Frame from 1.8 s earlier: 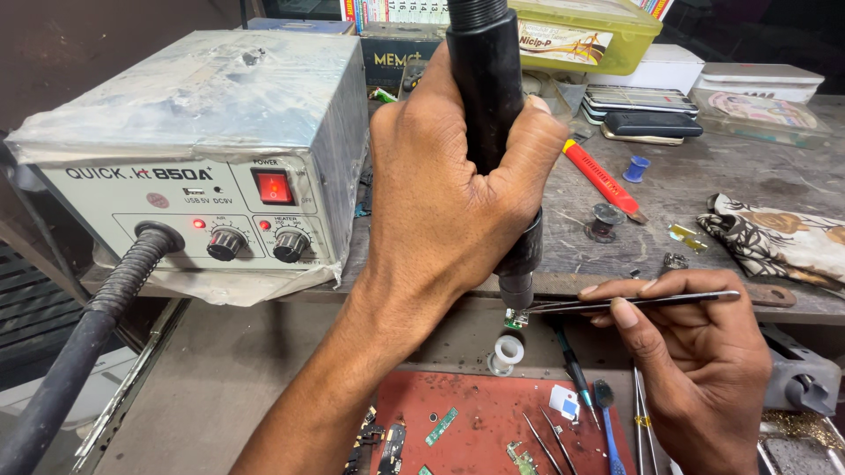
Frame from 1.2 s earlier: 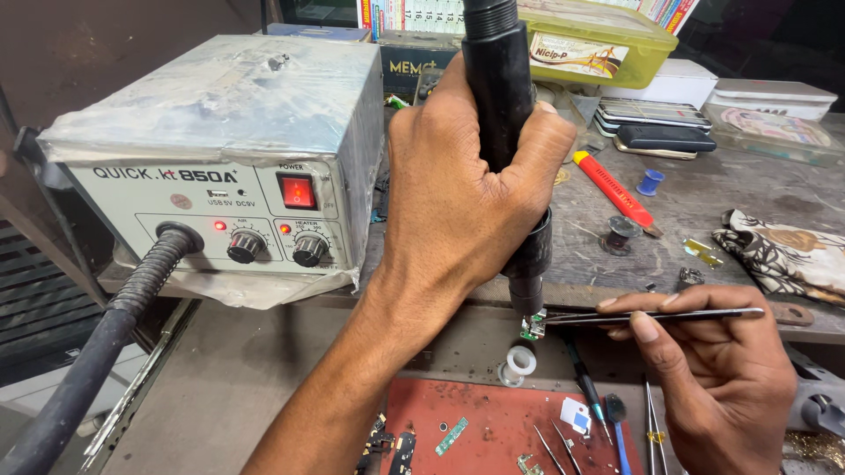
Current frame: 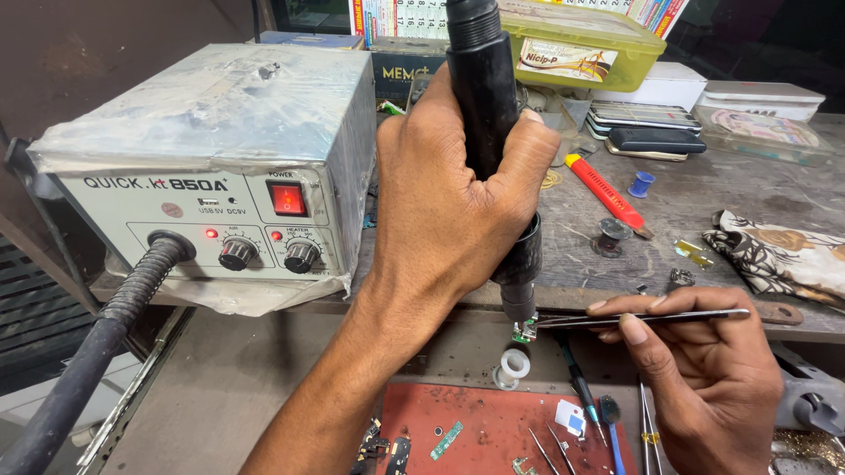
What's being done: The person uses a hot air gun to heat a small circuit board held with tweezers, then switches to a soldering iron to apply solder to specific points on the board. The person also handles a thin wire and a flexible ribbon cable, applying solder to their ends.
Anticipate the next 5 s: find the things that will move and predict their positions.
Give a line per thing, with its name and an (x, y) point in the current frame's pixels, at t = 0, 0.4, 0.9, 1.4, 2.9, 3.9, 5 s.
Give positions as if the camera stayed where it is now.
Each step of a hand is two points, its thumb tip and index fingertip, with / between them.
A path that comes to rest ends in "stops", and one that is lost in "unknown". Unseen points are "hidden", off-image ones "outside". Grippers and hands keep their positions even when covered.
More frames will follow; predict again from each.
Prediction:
black hot air gun: (499, 161) (494, 164) (490, 163) (487, 162) (496, 161) (499, 159) (325, 217)
metal tweezers: (642, 318) (644, 318) (648, 317) (654, 321) (659, 324) (649, 322) (669, 328)
left hand: (538, 111)/(518, 97) (530, 108)/(503, 110) (524, 111)/(499, 118) (519, 114)/(495, 116) (529, 114)/(503, 118) (541, 103)/(514, 111) (350, 155)/(321, 171)
right hand: (635, 323)/(662, 305) (636, 320)/(661, 304) (642, 321)/(669, 303) (649, 319)/(676, 302) (655, 329)/(683, 305) (645, 326)/(669, 309) (660, 330)/(663, 311)

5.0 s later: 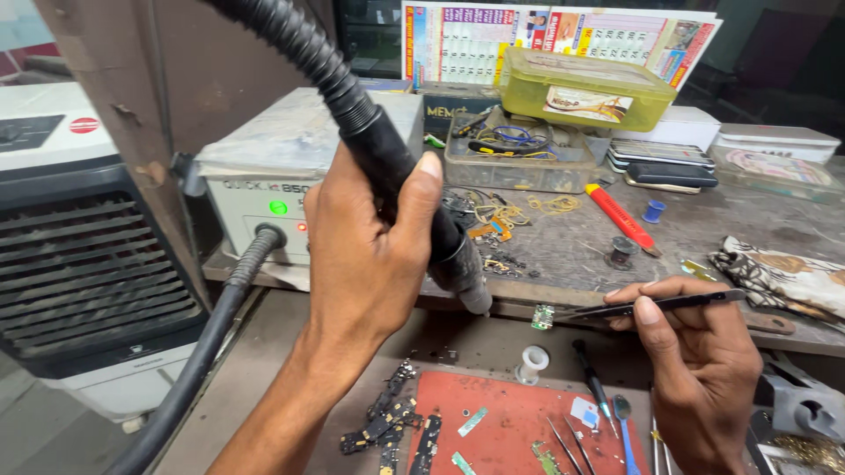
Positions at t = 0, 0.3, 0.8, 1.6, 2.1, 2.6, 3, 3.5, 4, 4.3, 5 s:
black hot air gun: (409, 198) (331, 222) (193, 260) (102, 239) (133, 163) (138, 161) (151, 168) (153, 169) (164, 166) (169, 164) (175, 164)
metal tweezers: (651, 305) (618, 310) (528, 292) (439, 203) (392, 155) (367, 150) (366, 139) (367, 151) (371, 152) (374, 151) (378, 154)
left hand: (430, 159)/(407, 169) (343, 180)/(330, 185) (211, 222)/(217, 239) (59, 246)/(84, 234) (127, 184)/(113, 171) (146, 175)/(113, 177) (177, 160)/(137, 159) (172, 205)/(152, 191) (181, 212)/(163, 195) (183, 240)/(196, 230) (325, 303)/(244, 268)
right hand: (644, 306)/(647, 292) (626, 302)/(608, 297) (522, 278)/(512, 292) (437, 231)/(421, 196) (348, 220)/(366, 147) (343, 210)/(351, 156) (347, 206)/(352, 157) (347, 205)/(352, 156) (350, 207)/(352, 159) (350, 208)/(355, 158) (349, 206)/(360, 156)

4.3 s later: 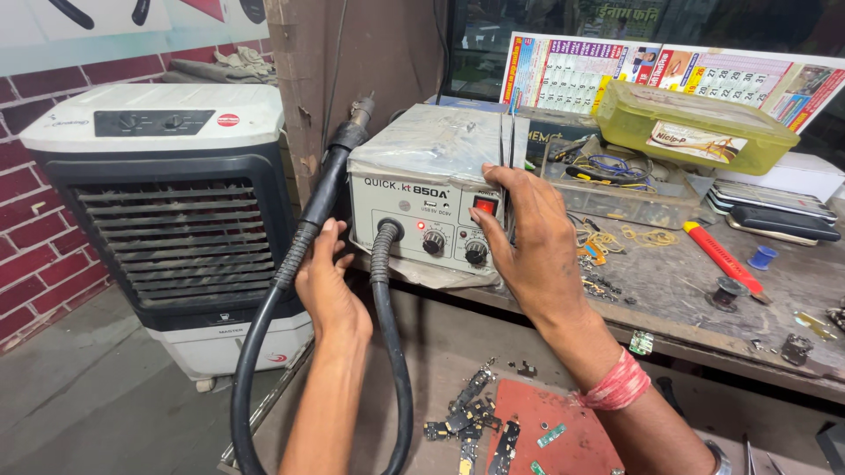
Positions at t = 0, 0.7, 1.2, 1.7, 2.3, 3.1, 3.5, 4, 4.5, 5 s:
metal tweezers: (507, 169) (509, 172) (511, 173) (512, 170) (647, 275) (746, 387) (689, 358) (586, 338) (546, 335) (544, 333)
left hand: (329, 226)/(334, 220) (446, 292)/(388, 252) (471, 306)/(404, 263) (507, 316)/(467, 262) (584, 358)/(558, 297) (740, 407)/(736, 373) (692, 380)/(686, 352) (606, 348)/(585, 328) (561, 337)/(551, 326) (538, 325)/(532, 329)
right hand: (475, 215)/(492, 173) (475, 213)/(495, 172) (475, 214)/(499, 172) (482, 217)/(502, 172) (629, 274)/(631, 250) (732, 376)/(726, 372) (715, 384)/(711, 355) (731, 354)/(711, 349) (738, 334)/(736, 319) (713, 344)/(715, 313)

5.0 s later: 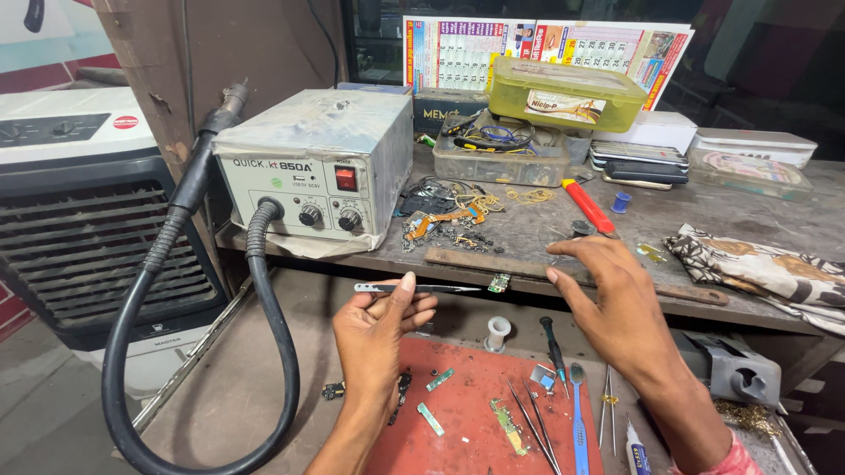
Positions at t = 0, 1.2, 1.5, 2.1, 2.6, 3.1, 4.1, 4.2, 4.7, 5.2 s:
metal tweezers: (417, 288) (442, 280) (443, 280) (436, 289) (437, 299) (446, 320) (452, 339) (455, 344) (490, 357) (493, 362)
small green circuit board with ports: (498, 282) (499, 282) (499, 282) (497, 287) (501, 296) (504, 335) (523, 344) (523, 347) (520, 359) (516, 370)
left hand: (407, 280)/(409, 286) (441, 268)/(436, 276) (441, 269)/(436, 276) (433, 277)/(429, 288) (435, 287)/(431, 297) (447, 307)/(442, 318) (443, 321)/(442, 328) (452, 326)/(453, 331) (506, 348)/(506, 341) (511, 357)/(504, 354)
right hand: (554, 276)/(556, 250) (533, 279)/(534, 258) (533, 278)/(534, 258) (538, 274)/(538, 253) (544, 274)/(543, 255) (533, 310)/(520, 302) (534, 326)/(526, 333) (535, 330)/(526, 335) (529, 339)/(526, 350) (523, 342)/(518, 355)

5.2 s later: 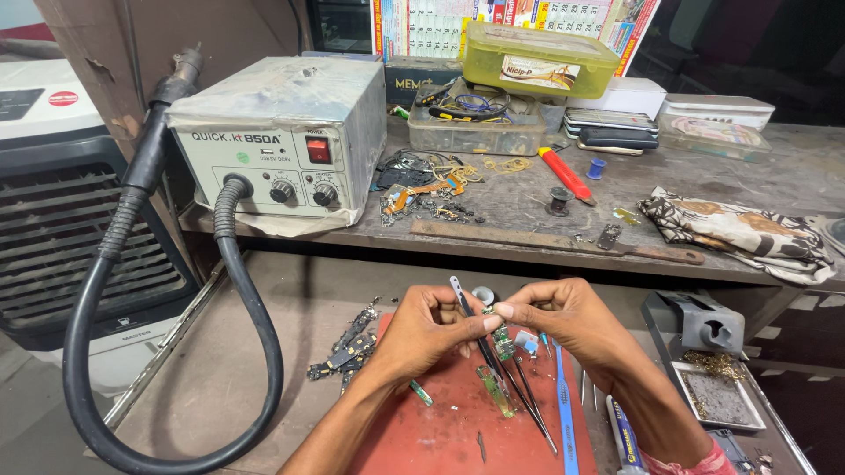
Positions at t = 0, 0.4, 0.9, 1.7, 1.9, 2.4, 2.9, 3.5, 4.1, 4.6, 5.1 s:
metal tweezers: (477, 329) (465, 339) (469, 350) (443, 358) (441, 361) (447, 388) stops
small green circuit board with ports: (499, 335) (489, 344) (493, 346) (445, 330) (439, 332) (480, 346) (512, 358) (503, 358) (507, 356) (521, 353) (524, 346)
blue and black soldering iron: hidden hidden hidden (677, 437) (677, 437) (668, 423) (660, 410) (660, 413) (672, 401) (707, 363) (687, 357)
left hand: (494, 323)/(486, 321) (483, 327)/(474, 332) (487, 335)/(482, 334) (441, 321)/(432, 324) (439, 320)/(432, 325) (475, 338)/(464, 342) (508, 348)/(495, 350) (495, 347)/(476, 345) (495, 354)/(488, 342) (505, 353)/(504, 335) (510, 350)/(511, 333)
right hand: (505, 308)/(500, 322) (504, 324)/(494, 335) (528, 324)/(518, 326) (627, 333)/(612, 330) (618, 345)/(608, 338) (595, 360)/(609, 359) (645, 394)/(667, 379) (647, 412)/(666, 392) (657, 411)/(678, 388) (694, 367)/(698, 344) (681, 359)/(718, 364)

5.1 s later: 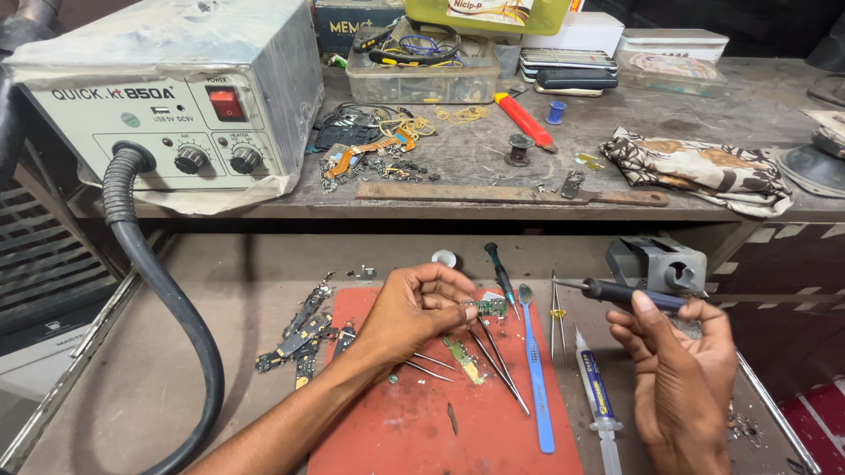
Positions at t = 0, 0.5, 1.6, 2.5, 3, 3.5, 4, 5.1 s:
small green circuit board with ports: (486, 307) (490, 300) (475, 267) (478, 266) (469, 265) (450, 256) (432, 247) (446, 257)
blue and black soldering iron: (651, 300) (653, 285) (649, 317) (660, 320) (648, 293) (616, 271) (597, 248) (611, 269)
left hand: (472, 313)/(471, 294) (475, 299)/(479, 287) (440, 267)/(451, 261) (452, 255)/(459, 257) (447, 257)/(453, 256) (427, 249)/(440, 243) (405, 243)/(421, 240) (425, 256)/(433, 251)
right hand: (645, 302)/(681, 303) (658, 287)/(645, 283) (636, 307)/(630, 307) (643, 310)/(635, 312) (648, 273)/(640, 284) (618, 259)/(595, 260) (595, 233)/(574, 233) (619, 257)/(578, 256)

